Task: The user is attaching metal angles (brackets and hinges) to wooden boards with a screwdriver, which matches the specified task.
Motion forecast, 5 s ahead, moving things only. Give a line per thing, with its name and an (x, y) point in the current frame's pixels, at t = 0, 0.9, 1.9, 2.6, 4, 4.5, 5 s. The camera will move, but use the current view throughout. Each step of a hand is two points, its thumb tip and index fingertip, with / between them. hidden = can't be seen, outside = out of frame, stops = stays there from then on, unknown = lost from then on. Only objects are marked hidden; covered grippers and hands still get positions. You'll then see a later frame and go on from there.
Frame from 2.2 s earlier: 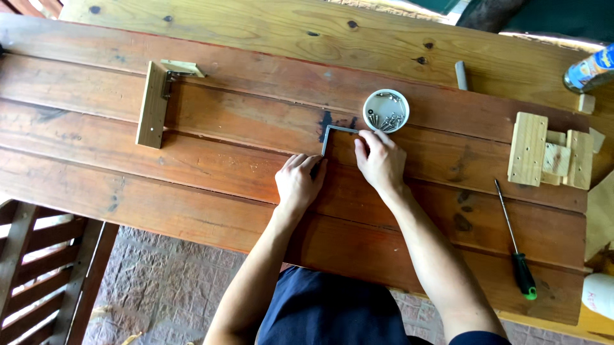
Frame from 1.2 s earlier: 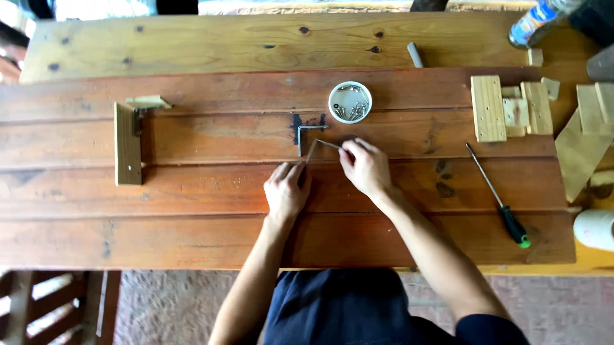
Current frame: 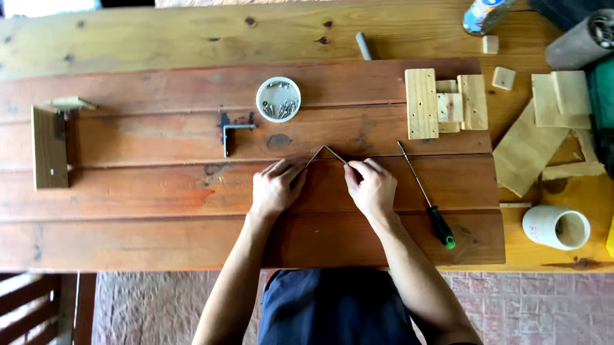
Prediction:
metal L-shaped angle bracket: (324, 149) (341, 148) hidden (326, 147) stops
rectangular wooden board with drilled holes: (421, 103) (421, 103) (402, 127) (325, 193) (340, 178) (331, 177) (334, 175)
left hand: (306, 170)/(305, 167) (360, 137)/(361, 131) (367, 115)/(368, 108) (298, 206)/(285, 199) (320, 216)/(315, 216) (305, 209)/(300, 208) (298, 197)/(294, 195)
right hand: (348, 167)/(349, 167) (425, 165)/(425, 163) (436, 166)/(444, 145) (359, 209)/(364, 179) (351, 190)/(356, 173) (360, 184)/(365, 168) (356, 190)/(377, 157)

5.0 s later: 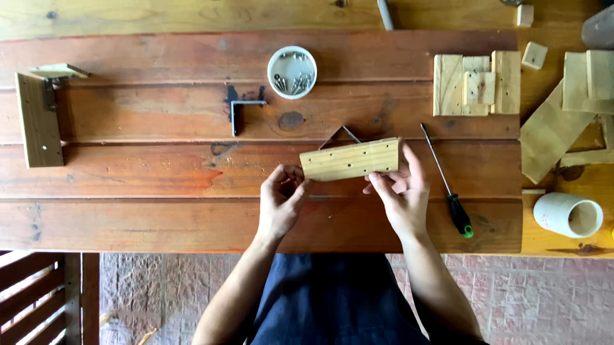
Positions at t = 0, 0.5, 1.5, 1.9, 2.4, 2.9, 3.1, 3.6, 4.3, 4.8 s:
metal L-shaped angle bracket: (343, 128) (343, 128) (327, 160) (326, 164) (325, 165) (325, 166) (325, 165) (324, 164) stops
rectangular wooden board with drilled holes: (349, 160) (355, 173) (349, 176) stops
left hand: (310, 182)/(306, 179) (326, 190)/(315, 175) (316, 164)/(322, 149) (318, 171)/(318, 160) stops
right hand: (373, 177)/(398, 142) (377, 188)/(396, 158) (350, 160)/(347, 160) (349, 168)/(344, 159) (348, 168)/(342, 162) (347, 169)/(343, 161) (348, 170)/(344, 160) (343, 162)/(337, 152) (299, 90)/(299, 90) (304, 86)/(303, 92)

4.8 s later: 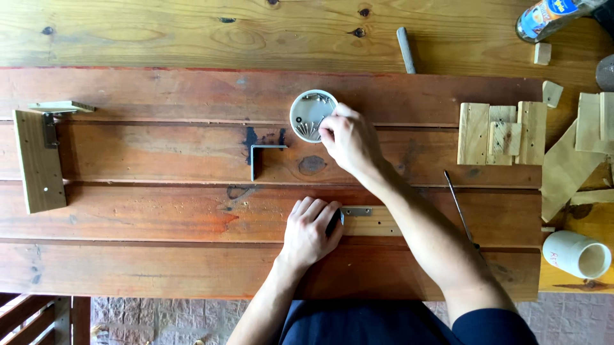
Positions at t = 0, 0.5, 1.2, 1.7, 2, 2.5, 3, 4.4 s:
metal L-shaped angle bracket: (349, 212) (346, 212) (341, 213) (341, 212) (341, 213) (341, 213) (347, 212) (359, 186)
rectangular wooden board with drilled holes: (374, 221) (374, 221) (374, 221) (374, 221) (374, 221) (374, 221) (375, 224) (401, 177)
small metal screw: hidden (361, 203) (348, 218) (348, 215) (348, 217) (347, 213) (350, 213) hidden
left hand: (339, 217)/(339, 206) (339, 220)/(336, 207) (339, 218)/(335, 208) (338, 218)/(335, 207) (338, 219)/(336, 207) (339, 217)/(336, 205) (341, 220)/(341, 205) (367, 189)/(365, 176)
right hand: (324, 126)/(323, 132) (366, 205)/(365, 205) (355, 217)/(350, 218) (354, 217)/(348, 214) (351, 219)/(350, 213) (351, 216)/(349, 208) (362, 236)/(364, 216) (487, 264)/(491, 253)

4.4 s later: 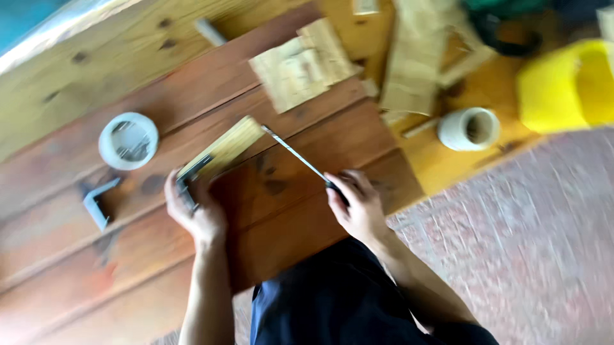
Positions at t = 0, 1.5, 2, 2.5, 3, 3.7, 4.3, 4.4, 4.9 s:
rectangular wooden board with drilled holes: (221, 151) (209, 152) (207, 153) (205, 153) (210, 151) (216, 154) (217, 152) (220, 152) (223, 153)
screwdriver with black and green handle: (321, 175) (249, 231) (253, 233) (253, 234) (257, 230) (260, 234) (264, 227) (261, 230) (259, 234)
left hand: (198, 179)/(186, 168) (183, 187)/(176, 177) (182, 187)/(174, 177) (185, 187)/(176, 176) (188, 187)/(179, 176) (192, 186)/(184, 176) (194, 185)/(185, 175) stops
right hand: (330, 188)/(323, 176) (264, 247)/(252, 233) (264, 242)/(252, 232) (261, 247)/(255, 231) (263, 247)/(260, 226) (265, 238)/(255, 230) (269, 237)/(259, 223) (263, 245)/(257, 223) (260, 247)/(252, 223)

